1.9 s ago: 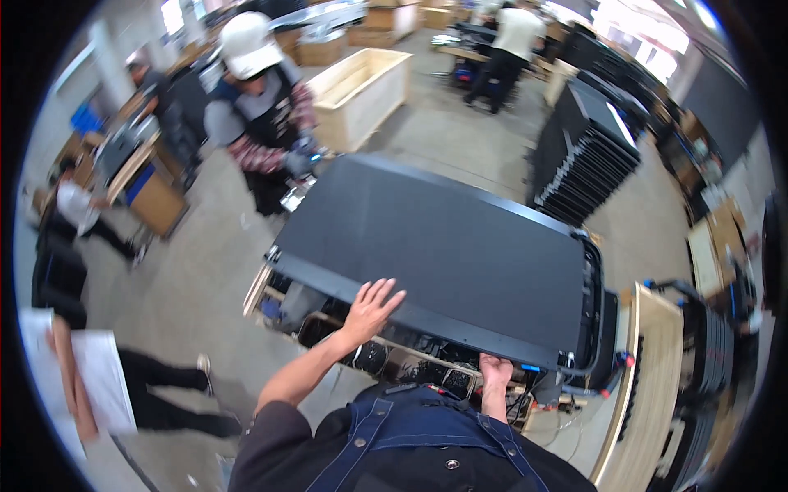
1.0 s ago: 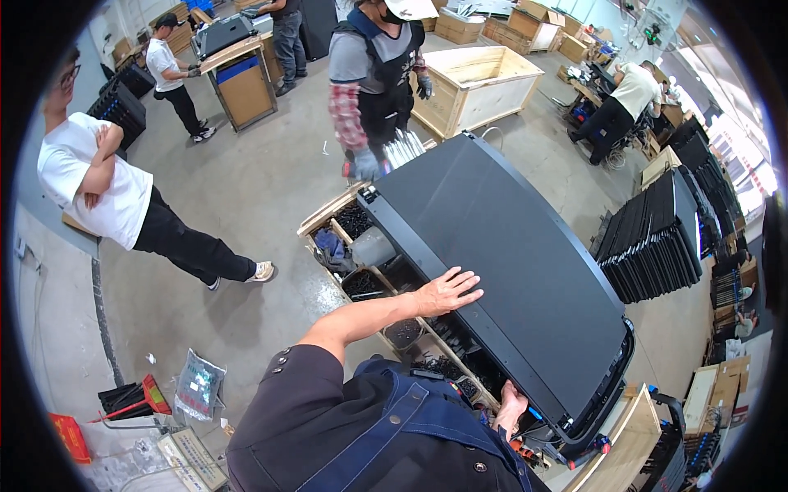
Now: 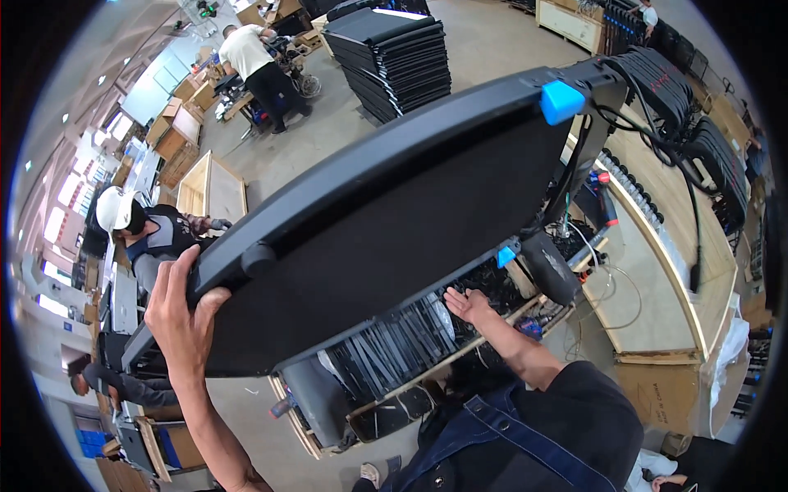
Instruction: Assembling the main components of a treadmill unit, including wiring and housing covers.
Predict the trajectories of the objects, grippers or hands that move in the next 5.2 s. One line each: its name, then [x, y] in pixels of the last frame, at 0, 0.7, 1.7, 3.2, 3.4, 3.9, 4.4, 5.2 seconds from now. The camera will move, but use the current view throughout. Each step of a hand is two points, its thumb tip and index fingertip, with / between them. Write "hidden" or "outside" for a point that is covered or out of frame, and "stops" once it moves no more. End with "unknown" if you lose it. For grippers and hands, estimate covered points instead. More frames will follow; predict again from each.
black treadmill base with motor cover: [388, 234] [433, 286] [421, 274] [419, 282] stops
blue and red cordless drill: [532, 328] [532, 328] [532, 328] [555, 340] [560, 332] [561, 314] [561, 299] [571, 282]
small screw: hidden hidden hidden hidden hidden [516, 347] [510, 323] [519, 280]
left hand: [233, 284]/[195, 249] [331, 225]/[321, 239] [359, 336]/[344, 322] [486, 369]/[485, 364] [492, 363]/[489, 358] [508, 353]/[502, 345] [504, 328]/[491, 320] [465, 309]/[456, 309]
right hand: [469, 286]/[458, 285] [514, 317]/[502, 319] [508, 322]/[503, 301] [570, 350]/[562, 340] [573, 345]/[561, 335] [572, 335]/[558, 327] [566, 325]/[549, 310] [573, 306]/[561, 289]

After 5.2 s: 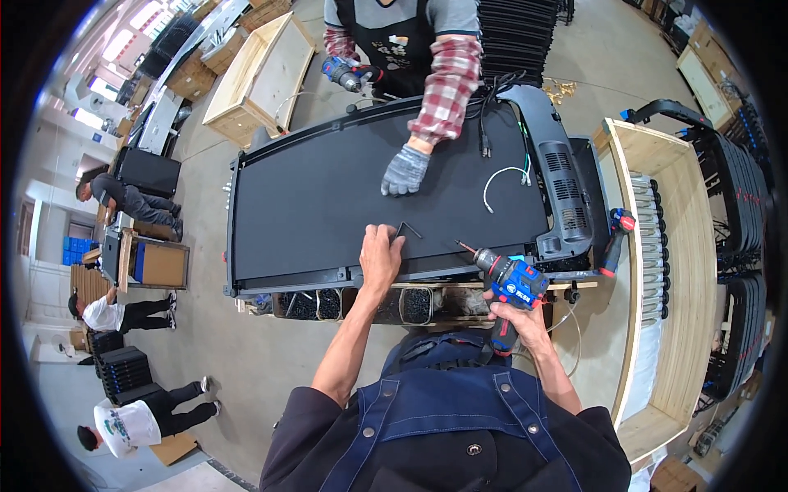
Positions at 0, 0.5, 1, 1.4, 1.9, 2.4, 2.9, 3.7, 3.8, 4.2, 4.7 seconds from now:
blue and red cordless drill: [513, 283] [543, 290] [558, 280] [542, 254] [521, 247] [513, 246] [497, 247] [529, 265] [536, 279] [505, 312] [511, 314]
black L-shaped bracket: [406, 228] [445, 239] [485, 252] hidden hidden hidden hidden [481, 251] stops
small screw: [459, 242] [493, 244] [501, 245] hidden hidden hidden hidden hidden hidden hidden hidden
left hand: [400, 238]/[392, 233] [456, 257]/[446, 257] [479, 246]/[473, 245] [479, 246]/[475, 239] [480, 243]/[477, 239] [481, 242]/[479, 240] [480, 245]/[480, 240] [420, 313]/[417, 308] [420, 312]/[415, 305] [438, 303]/[446, 300] [439, 298]/[447, 301]
right hand: [495, 306]/[497, 282] [518, 313]/[523, 288] [543, 306]/[545, 288] [549, 285]/[549, 268] [543, 274]/[543, 258] [538, 270]/[537, 259] [536, 262]/[529, 248] [548, 289]/[546, 267] [541, 306]/[540, 284] [498, 340]/[498, 317] [503, 343]/[503, 321]

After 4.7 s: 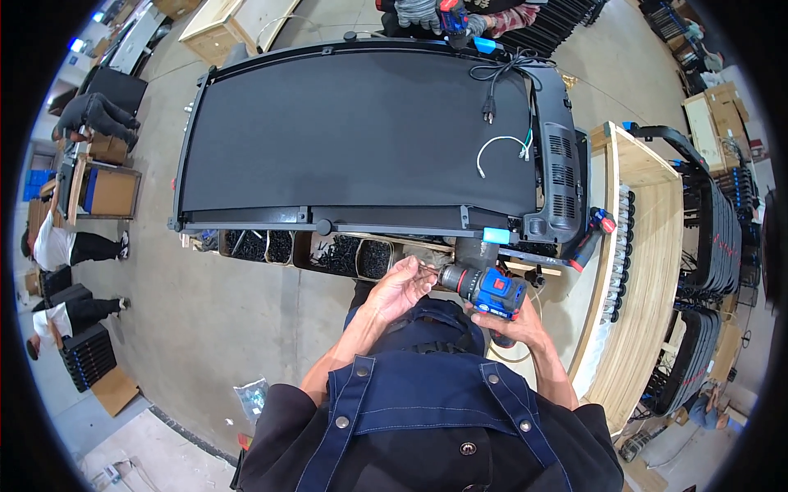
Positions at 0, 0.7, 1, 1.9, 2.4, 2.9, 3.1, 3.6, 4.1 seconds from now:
blue and red cordless drill: [492, 292] [532, 258] [522, 231] [492, 230] [531, 227] [532, 220] [533, 216] [555, 224] [552, 250]
left hand: [410, 259]/[418, 263] [481, 246]/[494, 255] [482, 234]/[499, 245] [484, 212]/[471, 199] [416, 221]/[413, 217] [397, 255]/[397, 252] [402, 256]/[402, 254] [450, 241]/[462, 244] [457, 240]/[469, 238]
right hand: [475, 320]/[477, 296] [517, 287]/[521, 266] [529, 259]/[526, 235] [512, 257]/[495, 233] [529, 259]/[523, 233] [539, 248]/[532, 222] [540, 246]/[532, 229] [554, 262]/[545, 237] [540, 284]/[533, 259]

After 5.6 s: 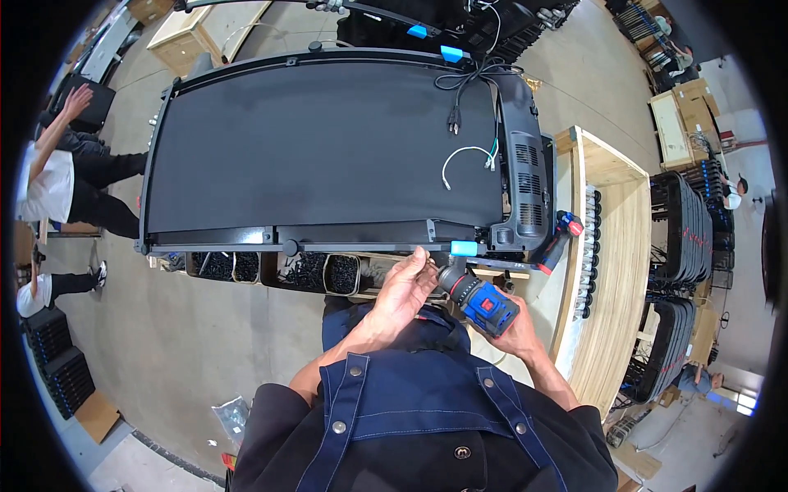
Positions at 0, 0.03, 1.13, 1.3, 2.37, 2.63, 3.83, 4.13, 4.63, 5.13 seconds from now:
black treadmill base with motor cover: [342, 150] [342, 150] [342, 150] [342, 150] [342, 150] [342, 150] [331, 152] [286, 179] [190, 258] [95, 273]
blue and red cordless drill: [484, 306] [485, 305] [485, 236] [480, 235] [480, 244] [474, 246] [397, 285] hidden hidden hidden
left hand: [414, 249]/[425, 257] [416, 249]/[426, 257] [449, 249]/[467, 258] [445, 247]/[464, 256] [485, 240]/[482, 228] [382, 251]/[371, 225] [259, 249]/[258, 245] [188, 283]/[176, 267] [72, 378]/[51, 362] unknown
right hand: [471, 321]/[477, 299] [472, 320]/[478, 299] [506, 260]/[495, 238] [506, 255]/[493, 236] [503, 259]/[495, 238] [510, 250]/[477, 225] [339, 270]/[343, 264] [371, 250]/[351, 250] [223, 160]/[192, 182] [107, 245]/[100, 264]

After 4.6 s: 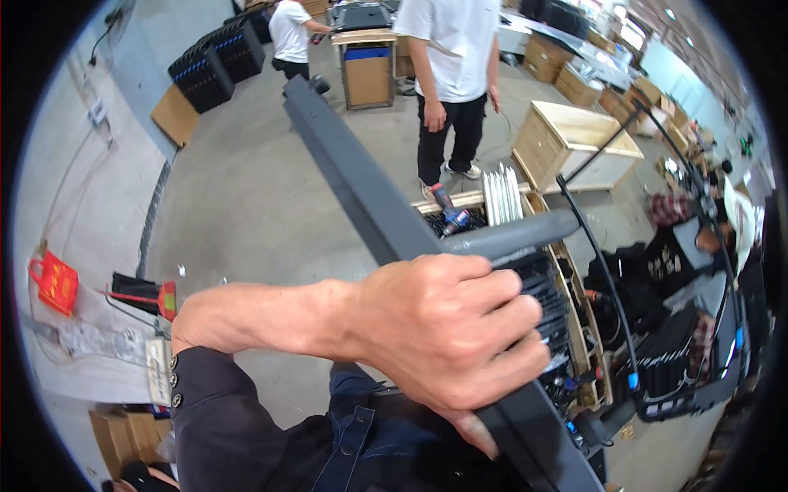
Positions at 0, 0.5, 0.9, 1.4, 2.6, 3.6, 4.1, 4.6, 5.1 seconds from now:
black treadmill base with motor cover: [462, 320] [379, 171] [360, 140] [366, 125] [366, 70] stops
left hand: [491, 381]/[500, 329] [217, 124]/[243, 75] [245, 44]/[297, 32] [324, 74]/[329, 84] [325, 59]/[328, 61] [331, 56]/[334, 61] [327, 140]/[326, 147] [345, 181]/[343, 185] [369, 235]/[368, 236]
right hand: [551, 324]/[528, 301] [438, 203]/[407, 187] [412, 148]/[389, 139] [417, 111]/[400, 106] [405, 52]/[401, 56] [322, 153]/[321, 158] [303, 175]/[301, 178] [285, 218]/[284, 220] [334, 298]/[329, 296]

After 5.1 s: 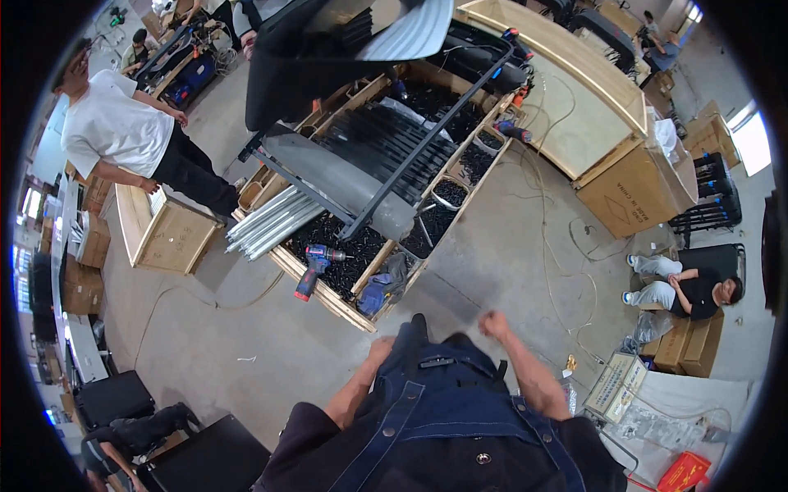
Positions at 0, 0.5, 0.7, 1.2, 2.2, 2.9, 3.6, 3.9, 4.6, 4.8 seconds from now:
black metal support bar: hidden hidden hidden [451, 190] [396, 76] [389, 92] [409, 119] [414, 124] hidden hidden
black running board with belt: [339, 49] [339, 49] [339, 49] [339, 49] [362, 82] [365, 81] [372, 92] [376, 94] [366, 118] [365, 120]
left hand: [393, 341]/[392, 342] [427, 405]/[432, 407] [480, 381]/[483, 382] [449, 326]/[449, 327] [322, 49]/[330, 55] [344, 56]/[349, 57] [373, 84]/[374, 88] [378, 89]/[381, 93] [393, 133]/[392, 130] [393, 140]/[396, 140]
right hand: [477, 317]/[477, 323] [399, 213]/[398, 205] [408, 210]/[399, 206] [481, 197]/[484, 202] [425, 97]/[412, 92] [404, 98]/[393, 98] [404, 107]/[401, 119] [406, 119]/[404, 125] [465, 76]/[458, 70] [491, 48]/[486, 51]

